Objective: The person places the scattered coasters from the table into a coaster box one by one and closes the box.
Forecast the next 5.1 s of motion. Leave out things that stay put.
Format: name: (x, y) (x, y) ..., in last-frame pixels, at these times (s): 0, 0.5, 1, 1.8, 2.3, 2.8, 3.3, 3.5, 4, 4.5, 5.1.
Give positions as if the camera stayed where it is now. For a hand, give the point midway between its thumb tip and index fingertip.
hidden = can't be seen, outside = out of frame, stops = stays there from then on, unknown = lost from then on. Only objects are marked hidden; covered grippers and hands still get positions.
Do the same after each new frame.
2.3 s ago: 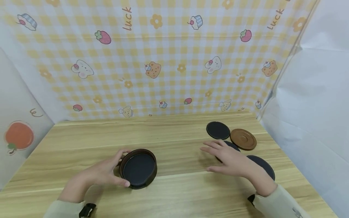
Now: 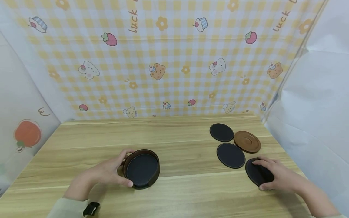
black round coaster: (261, 173) (261, 174) (259, 173) (255, 171) (245, 169) (230, 166) (214, 163) (208, 163) (194, 162) (180, 163) (162, 163)
right hand: (256, 177) (255, 178) (254, 177) (248, 174) (239, 174) (225, 170) (210, 168) (204, 167) (190, 166) (175, 168) (156, 169)

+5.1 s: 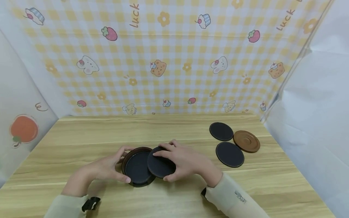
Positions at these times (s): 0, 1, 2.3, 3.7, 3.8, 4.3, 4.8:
black round coaster: (162, 162) (139, 164) (141, 166) stops
right hand: (156, 168) (133, 170) (152, 163) (219, 153) (223, 154) (226, 159) (226, 158)

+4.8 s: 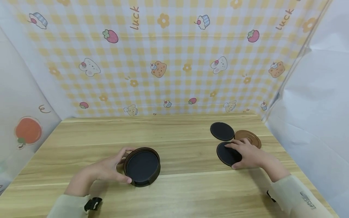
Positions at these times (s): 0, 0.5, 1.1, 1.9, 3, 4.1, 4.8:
black round coaster: (230, 154) (229, 154) (227, 154) (217, 154) (197, 158) (176, 159) (156, 161)
right hand: (227, 158) (226, 157) (225, 158) (215, 159) (195, 163) (174, 165) (153, 166)

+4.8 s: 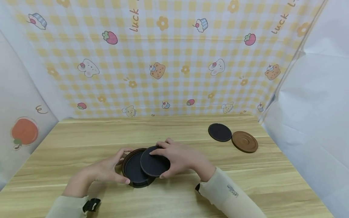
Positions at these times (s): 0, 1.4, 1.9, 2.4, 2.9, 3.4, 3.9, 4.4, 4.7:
black round coaster: (155, 161) (139, 164) stops
right hand: (152, 167) (135, 170) (136, 169) (152, 166) (173, 160) (201, 150) (214, 140) (217, 135) (218, 132)

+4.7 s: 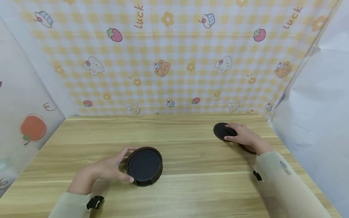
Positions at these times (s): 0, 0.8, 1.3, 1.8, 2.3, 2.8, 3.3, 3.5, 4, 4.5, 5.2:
black round coaster: (225, 131) (224, 131) (223, 132) (222, 133) (217, 134) (208, 137) (198, 138) (195, 140) (185, 145) (169, 151) (148, 162)
right hand: (224, 132) (222, 134) (222, 135) (221, 135) (216, 137) (206, 140) (197, 142) (194, 143) (184, 149) (168, 156) (147, 167)

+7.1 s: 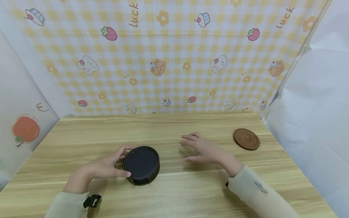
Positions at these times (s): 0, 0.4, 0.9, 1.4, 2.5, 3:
right hand: (180, 152) (205, 149) (231, 142) (241, 142) stops

